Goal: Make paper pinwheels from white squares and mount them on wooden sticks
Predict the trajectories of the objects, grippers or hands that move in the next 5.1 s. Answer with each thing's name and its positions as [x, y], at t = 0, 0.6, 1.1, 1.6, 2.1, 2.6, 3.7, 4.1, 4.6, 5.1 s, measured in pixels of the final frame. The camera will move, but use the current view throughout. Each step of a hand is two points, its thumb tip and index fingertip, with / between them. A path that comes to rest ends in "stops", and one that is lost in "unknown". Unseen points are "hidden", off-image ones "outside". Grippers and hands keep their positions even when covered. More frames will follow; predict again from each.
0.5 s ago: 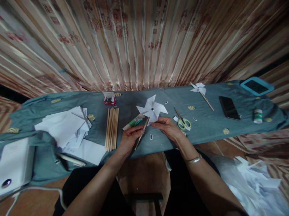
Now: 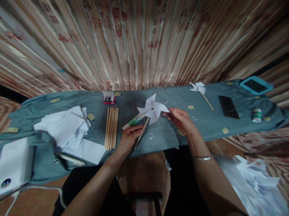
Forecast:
white paper pinwheel on a wooden stick: [152, 110] [153, 111] [153, 111] [153, 111] [151, 111] [152, 110] [148, 103] [148, 101] [151, 93] [180, 78]
left hand: [146, 130]/[144, 126] [147, 131]/[144, 127] [147, 131]/[145, 127] [147, 131]/[144, 127] [146, 131]/[144, 126] [147, 130]/[145, 126] [145, 127]/[142, 123] [144, 126]/[142, 122] [148, 130]/[146, 125] [152, 135]/[150, 132]
right hand: [171, 111]/[167, 112] [161, 115]/[158, 112] [154, 120]/[153, 117] [165, 113]/[166, 115] [156, 120]/[159, 122] [152, 124]/[152, 125] [145, 143]/[145, 144] [136, 145]/[139, 144] [153, 131]/[154, 135] [192, 109]/[190, 110]

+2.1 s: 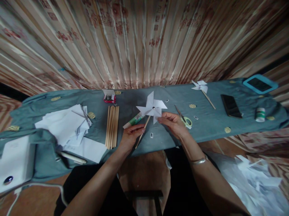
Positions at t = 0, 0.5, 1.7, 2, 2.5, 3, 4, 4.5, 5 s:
white paper pinwheel on a wooden stick: [153, 109] [153, 109] [149, 103] [148, 101] [152, 92] [181, 77] [191, 86] [195, 90] [195, 90]
left hand: [147, 130]/[145, 125] [148, 129]/[146, 125] [146, 126]/[143, 122] [145, 125]/[143, 121] [149, 129]/[147, 124] [153, 134]/[151, 131] [153, 136]/[152, 134] [147, 136]/[147, 142] [89, 127]/[81, 119]
right hand: [157, 119]/[160, 121] [153, 123]/[153, 124] [146, 142]/[146, 143] [137, 144]/[140, 143] [154, 130]/[155, 134] [194, 108]/[192, 109] unknown

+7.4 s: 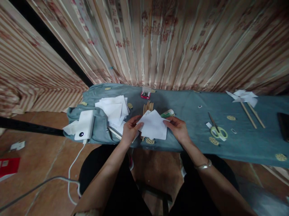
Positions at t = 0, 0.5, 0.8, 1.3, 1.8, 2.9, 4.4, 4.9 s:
white paper square: [154, 125] [124, 111] [124, 111] [152, 107] [170, 120] [177, 129] [176, 125] [176, 130]
white paper sheet: [144, 120] [115, 115] [116, 115] [121, 111] [115, 110] stops
left hand: [143, 123]/[141, 117] [112, 116]/[111, 109] [113, 117]/[114, 110] [114, 117]/[113, 109] [118, 117]/[120, 114] [170, 127]/[168, 118] [177, 132]/[175, 130] [173, 133]/[174, 132]
right hand: [163, 121]/[163, 121] [132, 106]/[131, 107] [130, 106]/[128, 106] [162, 103]/[162, 104] [181, 121]/[182, 119] [190, 126]/[188, 127] [184, 127]/[183, 127] [188, 135]/[187, 136]

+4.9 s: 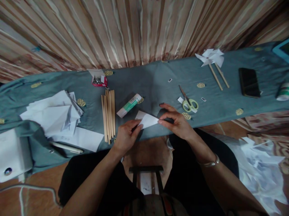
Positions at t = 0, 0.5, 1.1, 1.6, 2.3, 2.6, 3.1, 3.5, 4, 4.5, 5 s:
white paper square: [146, 120] [144, 120] [143, 120] [143, 121] [138, 121] [138, 121] [140, 121] [137, 122] [136, 123] [146, 114] [145, 121]
left hand: [142, 125]/[143, 123] [139, 124]/[137, 115] [137, 124]/[137, 116] [137, 125]/[137, 117] [152, 138]/[156, 124] [151, 139]/[153, 124] [151, 138]/[153, 124] [152, 140]/[153, 125] [150, 137]/[154, 126] [144, 132]/[130, 112] [138, 121]/[138, 123]
right hand: [159, 122]/[159, 123] [155, 120]/[157, 121] [155, 120]/[157, 121] [155, 120]/[158, 121] [153, 119]/[158, 120] [154, 119]/[158, 120] [161, 119]/[158, 118] [147, 117]/[145, 111] [141, 116]/[141, 116] [147, 109]/[152, 109] [150, 116]/[154, 114]

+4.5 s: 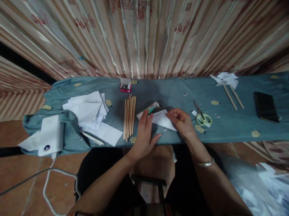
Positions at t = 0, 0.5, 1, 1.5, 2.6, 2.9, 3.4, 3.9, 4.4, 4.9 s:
white paper square: [163, 119] [163, 125] [168, 129] [162, 125] [162, 127] [158, 123] [156, 121] [157, 123] [158, 125] [162, 129]
green-handled scissors: [201, 116] [201, 116] [201, 116] [201, 116] [206, 114] [205, 116] [176, 137] stops
left hand: [161, 135]/[153, 114] [157, 123]/[156, 126] [158, 119]/[158, 128] [161, 124]/[159, 124] [162, 125]/[159, 125] [157, 121]/[154, 120] [155, 120]/[152, 118] [157, 121]/[154, 120] [159, 123]/[156, 123] [162, 126]/[160, 126]
right hand: [165, 115]/[168, 116] [170, 121]/[172, 120] [169, 125]/[167, 125] [172, 125]/[169, 126] [207, 114]/[210, 112] [200, 120]/[196, 114] [176, 148]/[166, 137] [174, 148]/[165, 137] [174, 147]/[166, 138] [175, 147]/[170, 142]

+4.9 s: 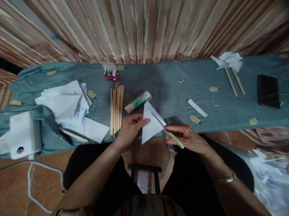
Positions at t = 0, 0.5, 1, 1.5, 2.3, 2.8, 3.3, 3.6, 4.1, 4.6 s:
white paper square: [151, 122] [156, 129] [160, 133] [163, 135] [151, 123] stops
green-handled scissors: [167, 131] [171, 134] [174, 135] [178, 136] [198, 104] [210, 99] [166, 114] [167, 113] [171, 112] [193, 102]
narrow white paper strip: hidden hidden hidden hidden [167, 117] [167, 117] [162, 113] [167, 114] [168, 111] [191, 102]
left hand: [152, 120]/[150, 120] [158, 125]/[156, 125] [163, 128]/[160, 129] [167, 129]/[164, 129] [154, 118]/[150, 118] [149, 119]/[142, 102] stops
right hand: [165, 143]/[161, 137] [169, 145]/[161, 138] [170, 146]/[164, 142] [171, 143]/[167, 140] [199, 109]/[203, 103] [206, 104]/[210, 101] [170, 118]/[168, 109] [171, 119]/[169, 111] [175, 115]/[175, 107] [195, 108]/[199, 105]

